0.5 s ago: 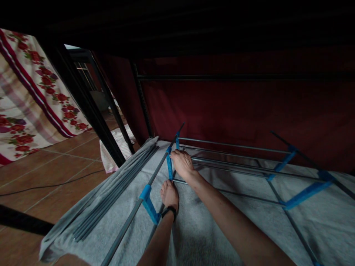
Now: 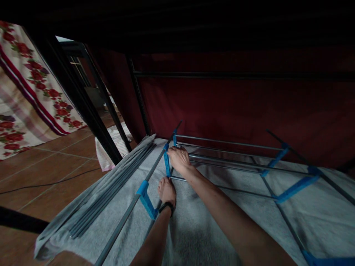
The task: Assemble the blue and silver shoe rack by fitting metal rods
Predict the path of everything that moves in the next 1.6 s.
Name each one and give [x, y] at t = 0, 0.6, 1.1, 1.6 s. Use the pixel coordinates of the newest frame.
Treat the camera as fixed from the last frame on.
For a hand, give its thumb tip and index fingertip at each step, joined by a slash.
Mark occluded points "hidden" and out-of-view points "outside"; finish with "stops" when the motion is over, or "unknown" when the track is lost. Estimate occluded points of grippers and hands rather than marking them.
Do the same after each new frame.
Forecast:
right hand: [169, 152]/[169, 154] [227, 236]/[224, 221] [229, 234]/[226, 219] [228, 234]/[226, 218]

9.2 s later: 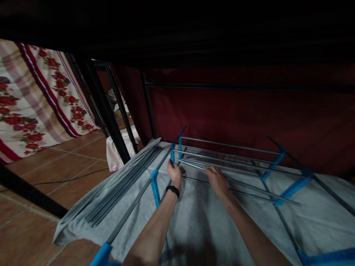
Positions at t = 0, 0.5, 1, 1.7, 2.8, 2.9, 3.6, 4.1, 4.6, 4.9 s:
silver metal rod: [232, 180] [233, 177] [233, 176] [233, 173] [231, 173] [231, 173] [230, 173] [226, 172] stops
right hand: [209, 174]/[202, 168] [209, 172]/[201, 166] [208, 171]/[201, 166] [207, 168]/[201, 165] [206, 169]/[203, 167] [205, 169]/[203, 168] [212, 170]/[208, 166] [221, 173]/[219, 172] [232, 176]/[229, 173] [232, 175]/[229, 173]

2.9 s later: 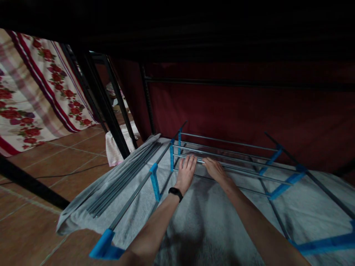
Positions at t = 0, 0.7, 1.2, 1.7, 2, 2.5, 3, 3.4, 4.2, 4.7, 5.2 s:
silver metal rod: [229, 168] [227, 168] [224, 167] [224, 167] [223, 166] [218, 164] [219, 164] stops
left hand: [189, 170]/[196, 159] [197, 165]/[201, 160] [201, 166]/[206, 161] [205, 167]/[208, 162] [204, 166]/[208, 161] [215, 168]/[219, 164] [213, 167]/[219, 164] [229, 172]/[238, 167] [280, 182]/[282, 177] [280, 182]/[283, 181] [285, 182]/[282, 181]
right hand: [203, 164]/[201, 163] [210, 166]/[206, 162] [218, 168]/[217, 167] [229, 171]/[226, 168] [230, 170]/[226, 168] [239, 173]/[233, 166] [274, 183]/[274, 184] [282, 180]/[277, 182] [280, 183]/[282, 176] [281, 181]/[280, 179] [284, 183]/[282, 180]

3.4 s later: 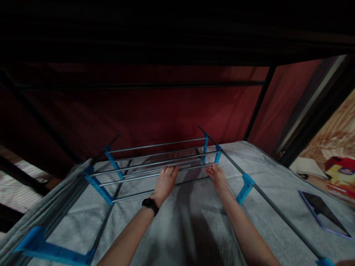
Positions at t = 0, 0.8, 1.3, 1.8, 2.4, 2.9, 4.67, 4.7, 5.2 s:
left hand: [174, 176]/[181, 167] [213, 166]/[214, 160] [213, 165]/[215, 163] [216, 164]/[215, 163] [213, 163]/[213, 164] [212, 163]/[213, 164] unknown
right hand: [212, 164]/[211, 167] [214, 166]/[214, 159] [215, 164]/[214, 162] [216, 164]/[216, 162] [215, 164]/[214, 162] [215, 164]/[213, 161] [213, 165]/[211, 161] [213, 165]/[211, 161] [213, 170]/[215, 162]

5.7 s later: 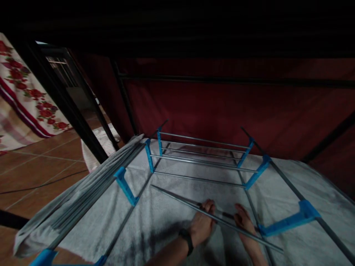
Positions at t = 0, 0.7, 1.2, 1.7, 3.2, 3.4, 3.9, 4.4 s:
silver metal rod: [211, 216] [213, 217] [201, 208] [196, 195] stops
left hand: [213, 221]/[218, 207] [189, 225]/[195, 214] [189, 224]/[195, 214] [189, 222]/[194, 213] [189, 224]/[195, 213] [189, 224]/[195, 214] [190, 224]/[196, 214] [192, 199]/[196, 192]
right hand: [234, 217]/[233, 209] [233, 229]/[226, 217] [221, 221]/[217, 217] [217, 219]/[212, 218] [214, 230]/[208, 227] [213, 229]/[207, 227] [214, 232]/[207, 229] [232, 186]/[225, 179]

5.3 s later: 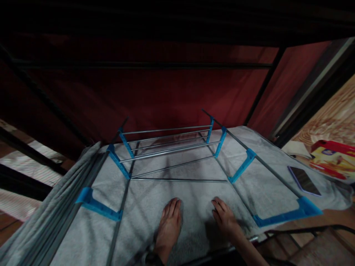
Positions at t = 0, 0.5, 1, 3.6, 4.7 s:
left hand: [176, 214]/[180, 202] [176, 213]/[180, 202] [174, 213]/[180, 201] [202, 127]/[204, 125] [208, 123]/[207, 124]
right hand: [215, 211]/[210, 202] [213, 217]/[211, 203] [211, 216]/[210, 202] [206, 120]/[207, 118] [207, 123]/[207, 123]

